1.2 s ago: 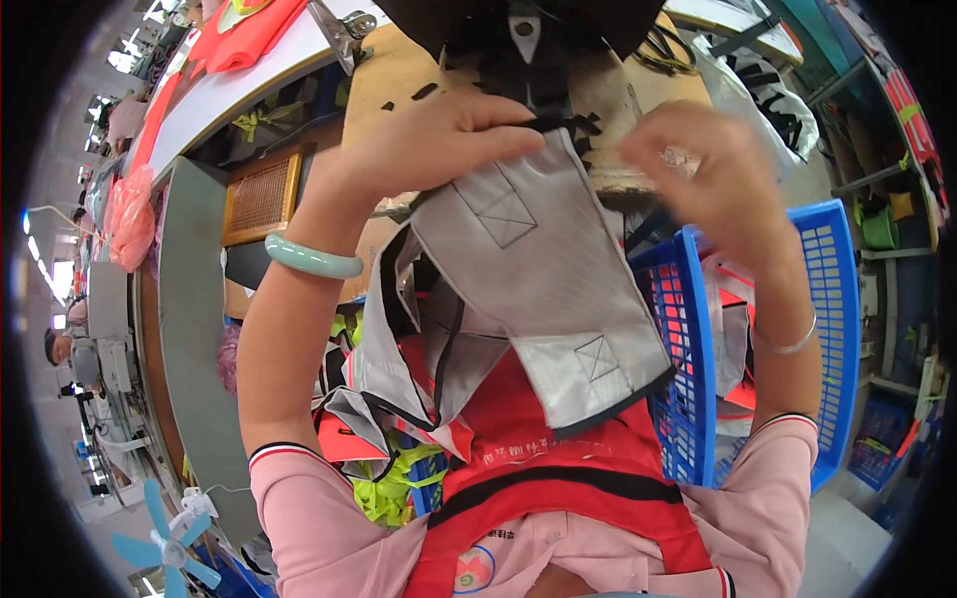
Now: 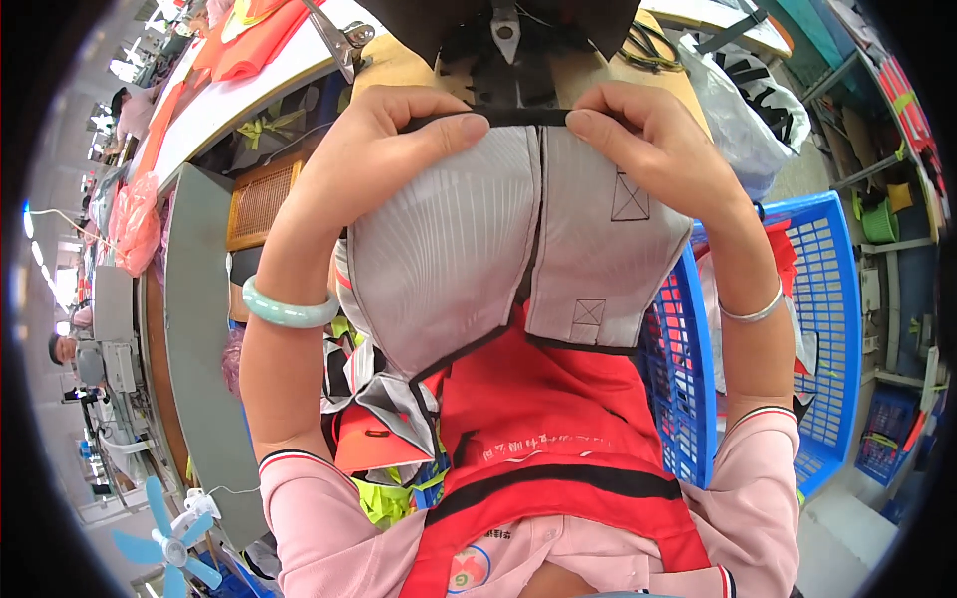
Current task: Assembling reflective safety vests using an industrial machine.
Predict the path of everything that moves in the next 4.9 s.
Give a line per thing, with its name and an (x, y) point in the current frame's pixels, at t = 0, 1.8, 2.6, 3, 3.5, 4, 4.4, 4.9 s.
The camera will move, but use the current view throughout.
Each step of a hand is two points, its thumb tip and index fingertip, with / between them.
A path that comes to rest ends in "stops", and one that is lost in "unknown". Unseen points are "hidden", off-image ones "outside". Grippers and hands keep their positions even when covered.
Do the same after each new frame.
gray and orange vest panel: (601, 239) (774, 379) (791, 357) stops
gray and orange vest panel: (441, 247) (526, 314) (568, 363) (590, 357) (586, 235) (554, 178) (553, 163) (553, 153)
gray and orange vest panel: hidden hidden (458, 376) (448, 429) (449, 324) (442, 248) (438, 236) (443, 231)
left hand: (478, 134)/(464, 134) (593, 248)/(574, 245) (528, 330)/(552, 316) (530, 431)/(555, 397) (513, 197)/(503, 179) (481, 97)/(486, 100) (472, 79)/(483, 80) (472, 63)/(486, 68)
right hand: (579, 123)/(590, 133) (927, 261)/(924, 261) (568, 345)/(571, 314) (574, 446)/(579, 427) (598, 186)/(594, 170) (550, 96)/(551, 98) (535, 74)/(540, 77) (540, 63)/(543, 66)

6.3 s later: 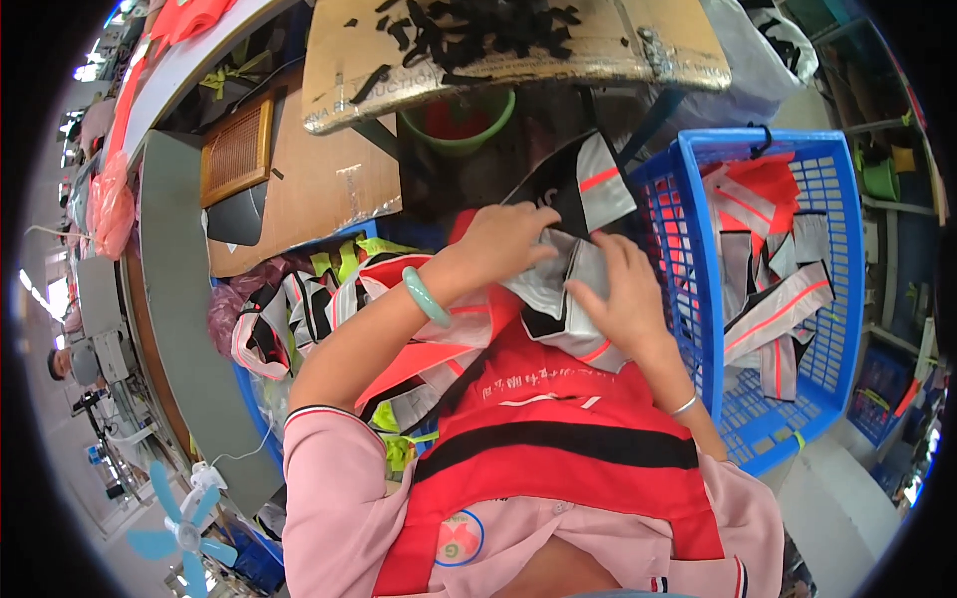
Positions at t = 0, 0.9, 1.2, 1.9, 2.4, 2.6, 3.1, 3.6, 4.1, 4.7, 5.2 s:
gray and orange vest panel: (583, 254) (581, 202) (557, 151) (543, 116) (573, 212) (575, 256) (645, 302) (634, 253) (595, 136) (593, 123) (588, 133)
gray and orange vest panel: (449, 329) (394, 216) (375, 140) (371, 94) (400, 138) (394, 281) (508, 310) (471, 254) (425, 115) (429, 100) (432, 105)
left hand: (547, 254)/(560, 224) (485, 71)/(470, 61) (477, 5)/(461, 13) outside (471, 49)/(461, 51) (549, 129)/(528, 129) (543, 232)/(550, 192) (514, 158)/(507, 133) (468, 0)/outside outside outside
right hand: (575, 289)/(598, 246) (567, 60)/(562, 58) (534, 5)/(533, 7) outside (573, 119)/(561, 102) (508, 210)/(502, 176) (615, 208)/(618, 185) (591, 122)/(593, 103) outside outside outside

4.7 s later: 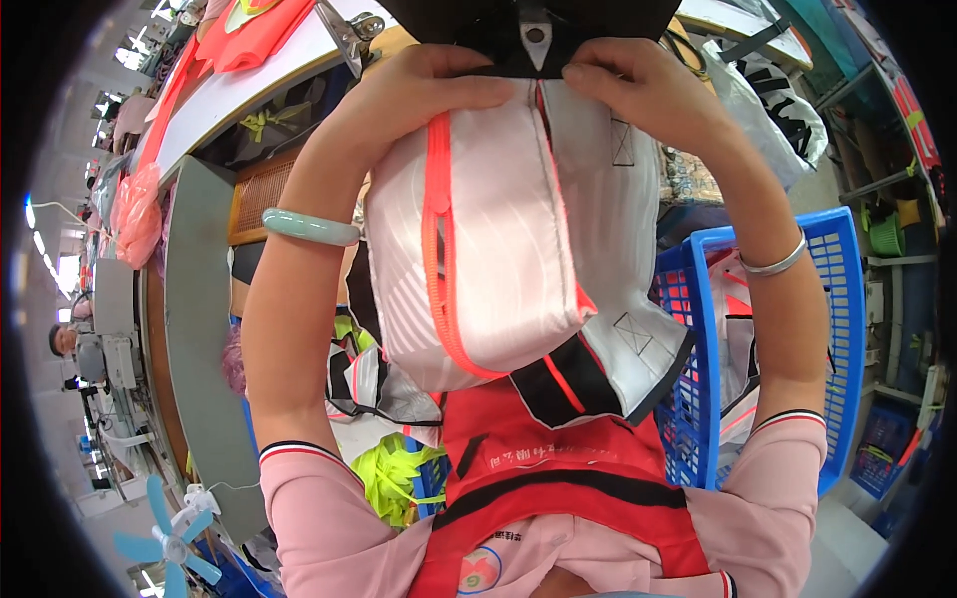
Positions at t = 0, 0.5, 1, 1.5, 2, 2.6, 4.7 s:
gray and orange vest panel: (613, 254) (611, 253) (679, 308) (632, 317) (651, 325) (624, 320) hidden
gray and orange vest panel: (471, 232) (475, 241) (454, 284) (463, 404) (509, 419) (453, 478) (536, 356)
left hand: (497, 95)/(481, 77) (511, 86)/(493, 68) (443, 152)/(451, 141) (633, 288)/(611, 267) (594, 364)/(581, 367) (565, 441)/(575, 409) (603, 245)/(576, 231)
right hand: (570, 75)/(575, 80) (575, 65)/(577, 68) (769, 206)/(762, 216) (652, 400)/(636, 357) (612, 379)/(632, 368) (618, 423)/(634, 408) unknown

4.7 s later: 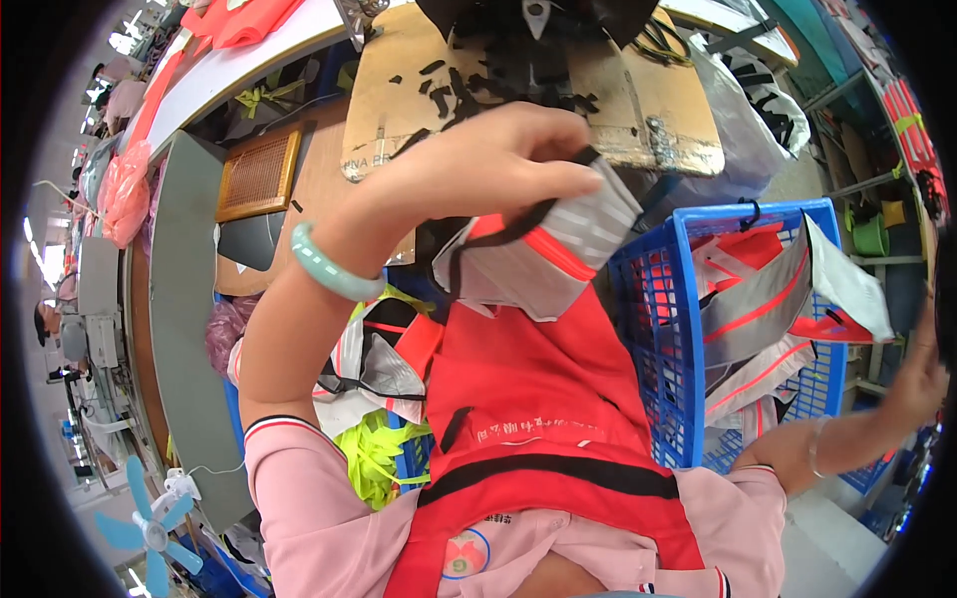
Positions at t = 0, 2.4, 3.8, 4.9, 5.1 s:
gray and orange vest panel: (538, 247) (587, 183) (605, 264) (590, 203) (590, 197)
gray and orange vest panel: (381, 359) (436, 147) (463, 244) (443, 169) (446, 163)
left hand: (592, 186)/(567, 178) (459, 59)/(462, 59) (510, 155)/(498, 128) (492, 64)/(487, 50) (495, 56)/(490, 41)

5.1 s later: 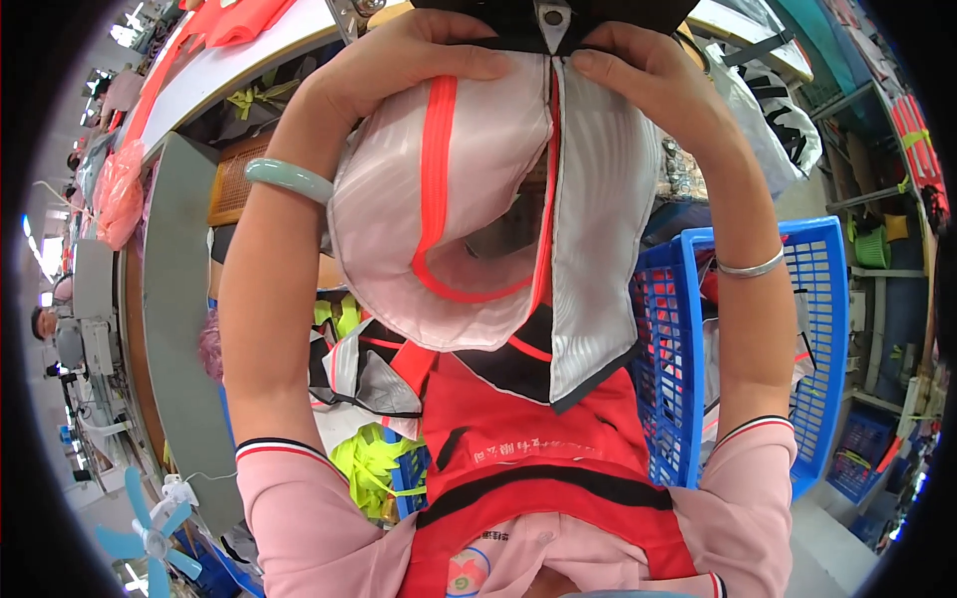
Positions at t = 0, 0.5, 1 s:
gray and orange vest panel: (601, 232) (483, 319) (578, 386)
gray and orange vest panel: (441, 202) (337, 411) (477, 407)
left hand: (500, 67)/(495, 47) (507, 233)/(492, 188) (536, 352)/(546, 295)
right hand: (577, 63)/(579, 59) (489, 399)/(471, 367) (574, 314)/(586, 299)

